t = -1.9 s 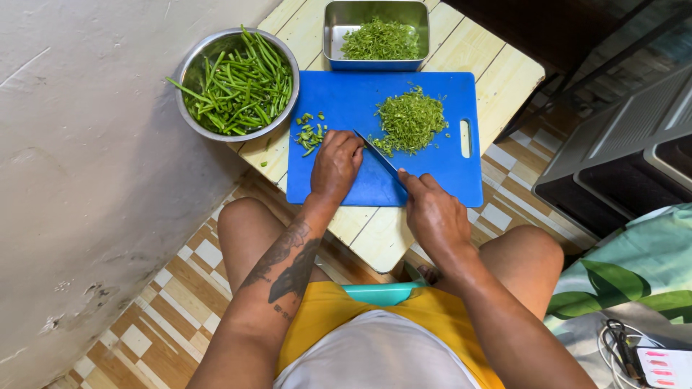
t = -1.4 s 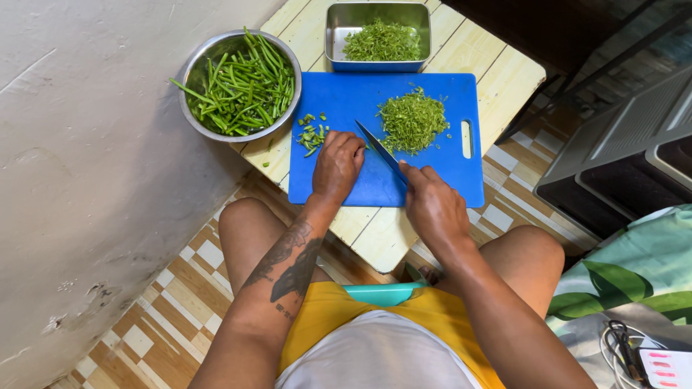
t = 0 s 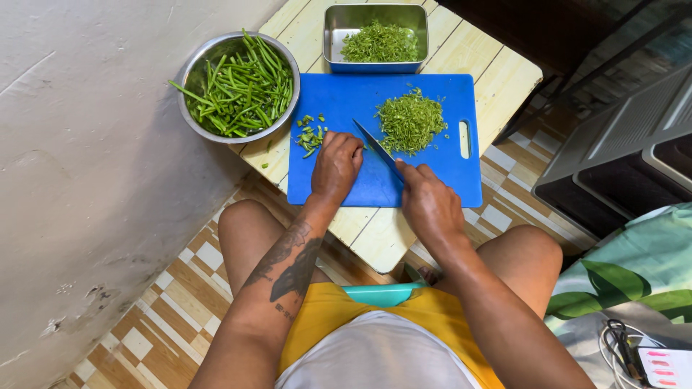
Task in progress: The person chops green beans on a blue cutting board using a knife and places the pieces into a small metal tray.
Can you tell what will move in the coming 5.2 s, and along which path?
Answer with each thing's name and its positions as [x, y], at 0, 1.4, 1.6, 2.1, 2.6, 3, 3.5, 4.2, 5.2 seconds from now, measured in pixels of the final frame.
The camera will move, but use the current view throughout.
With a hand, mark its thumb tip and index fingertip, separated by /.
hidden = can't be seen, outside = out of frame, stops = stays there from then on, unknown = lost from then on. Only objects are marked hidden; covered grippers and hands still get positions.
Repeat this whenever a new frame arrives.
right hand: [407, 187]/[397, 161] [410, 190]/[398, 163] [411, 197]/[403, 170] [412, 199]/[402, 174] [409, 190]/[398, 166] [410, 198]/[399, 172] [408, 198]/[400, 175] [408, 202]/[400, 175] [406, 196]/[395, 171]

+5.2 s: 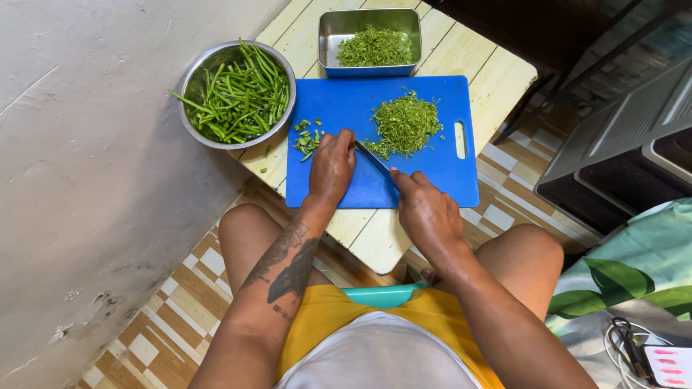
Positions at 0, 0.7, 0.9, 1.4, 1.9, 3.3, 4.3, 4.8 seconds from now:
kitchen knife: [377, 163] [374, 161] [374, 157] [374, 160] [375, 161] [377, 160] [378, 169] [430, 123]
left hand: [353, 148]/[353, 141] [353, 148]/[354, 140] [354, 147]/[353, 140] [354, 148]/[354, 139] [354, 146]/[353, 139] [350, 146]/[351, 138] [348, 190]/[349, 169] [353, 192]/[353, 177]
right hand: [404, 196]/[392, 171] [406, 197]/[391, 173] [405, 189]/[388, 168] [402, 195]/[389, 170] [402, 197]/[391, 172] [403, 195]/[391, 169] [403, 195]/[395, 176] [453, 155]/[447, 131]

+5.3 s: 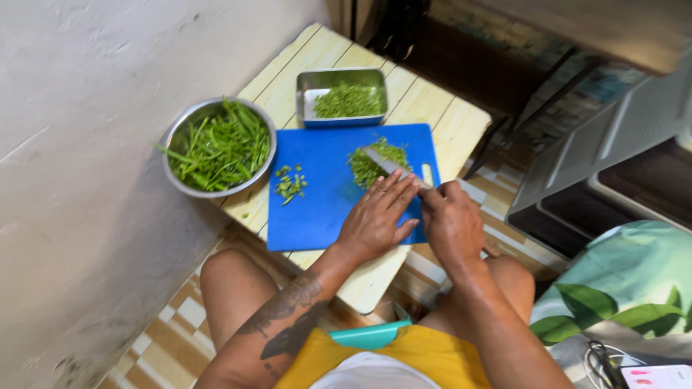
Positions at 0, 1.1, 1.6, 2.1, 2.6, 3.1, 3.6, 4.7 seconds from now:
kitchen knife: [394, 170] [417, 212] [417, 220] [421, 220] [417, 217] [412, 222] [387, 218] [375, 220]
green bean: hidden hidden hidden hidden [226, 146] [214, 135] [338, 200] [349, 203]
left hand: [414, 223]/[412, 184] [410, 230]/[415, 191] [352, 180]/[353, 173] [224, 134]/[224, 128] [231, 142]/[226, 141] [206, 126]/[209, 124] [327, 192]/[323, 185] [348, 208]/[348, 201]
right hand: [423, 206]/[419, 191] [429, 233]/[428, 215] [437, 253]/[436, 233] [439, 252]/[441, 235] [434, 250]/[436, 234] [430, 254]/[431, 237] [413, 257]/[403, 225] [408, 257]/[390, 227]

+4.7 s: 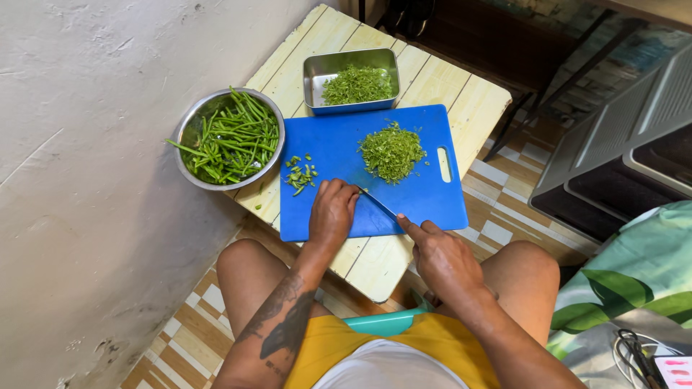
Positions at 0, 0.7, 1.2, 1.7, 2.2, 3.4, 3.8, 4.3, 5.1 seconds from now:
kitchen knife: [385, 209] [392, 196] [397, 198] [390, 202] [390, 198] [381, 192] [387, 194] [382, 187] [384, 186]
green bean: [358, 191] [360, 187] [342, 189] [362, 189] [365, 183] stops
left hand: [357, 196]/[357, 190] [363, 189]/[358, 180] [307, 165]/[306, 155] [358, 194]/[362, 189] [362, 189]/[363, 184] [360, 188]/[362, 186] [359, 183]/[360, 180] stops
right hand: [421, 247]/[400, 216] [419, 229]/[408, 201] [424, 234]/[415, 205] [424, 239]/[409, 211] [424, 240]/[407, 209] [412, 226]/[395, 200] [423, 229]/[404, 202] [412, 222]/[395, 196] [416, 219]/[398, 194]

